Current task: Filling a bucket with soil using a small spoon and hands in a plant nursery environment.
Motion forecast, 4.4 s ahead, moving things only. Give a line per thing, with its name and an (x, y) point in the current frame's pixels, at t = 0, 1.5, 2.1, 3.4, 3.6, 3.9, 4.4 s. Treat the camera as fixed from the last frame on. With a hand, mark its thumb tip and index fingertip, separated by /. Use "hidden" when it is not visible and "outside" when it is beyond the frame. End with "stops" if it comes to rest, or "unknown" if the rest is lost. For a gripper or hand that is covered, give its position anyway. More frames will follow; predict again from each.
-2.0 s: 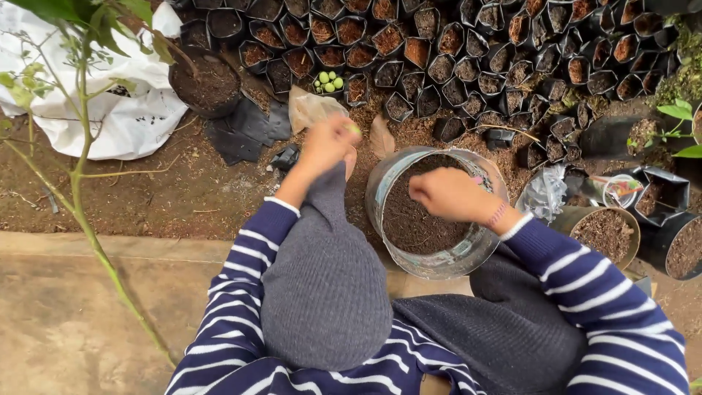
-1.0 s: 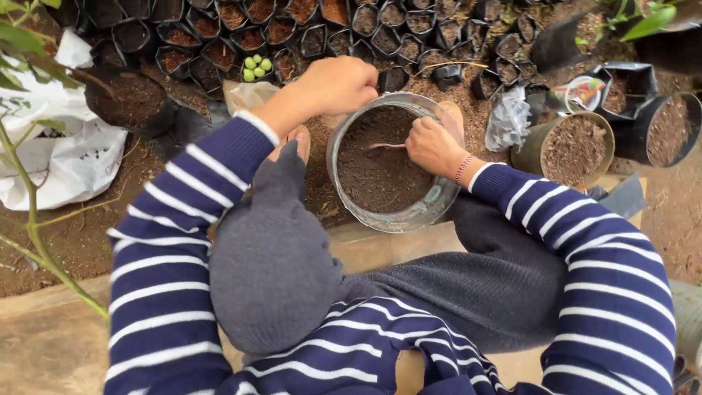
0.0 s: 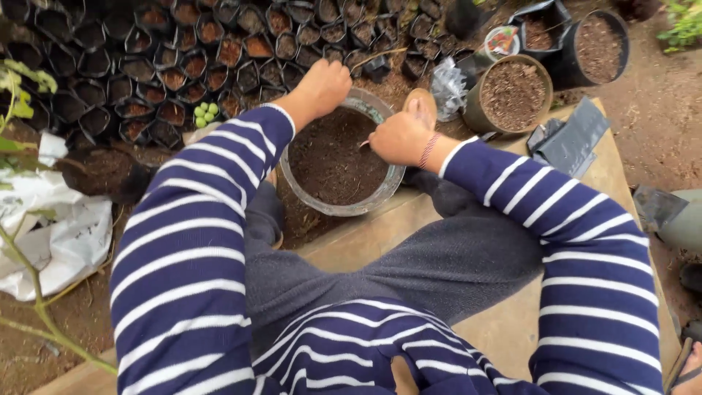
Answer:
small pink spoon: (365, 144) (305, 113) (304, 105) (290, 135) (294, 163) (307, 114) (284, 153)
clear plastic bucket of soil: (343, 153) (321, 135) stops
left hand: (336, 88)/(337, 84) (276, 96)/(281, 94) stops
right hand: (383, 144)/(392, 144) (317, 125)/(306, 113) (319, 111)/(299, 108) (291, 139)/(291, 148) (294, 166)/(295, 174) (318, 117)/(304, 119) (294, 154)/(287, 161)

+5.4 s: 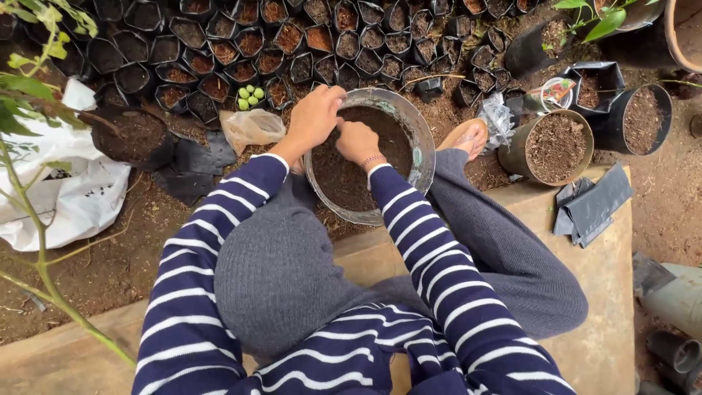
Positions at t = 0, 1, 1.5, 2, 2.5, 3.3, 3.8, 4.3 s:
small pink spoon: (340, 123) (342, 121) (343, 145) (344, 173) (333, 139) (335, 135) (336, 186) (330, 154)
right hand: (345, 137)/(337, 127) (346, 129)/(344, 122) (332, 144)/(333, 145) (351, 175)/(352, 176) (333, 145)/(335, 144) (334, 144)/(327, 141) (341, 183)/(343, 185) (333, 157)/(336, 159)

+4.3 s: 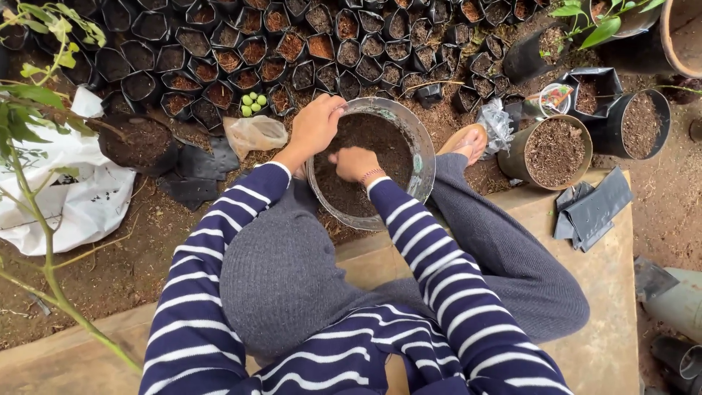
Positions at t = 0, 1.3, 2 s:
small pink spoon: (333, 158) (353, 156) (352, 151)
right hand: (336, 161)/(339, 162) (362, 156)/(363, 155) (357, 155)/(352, 155)

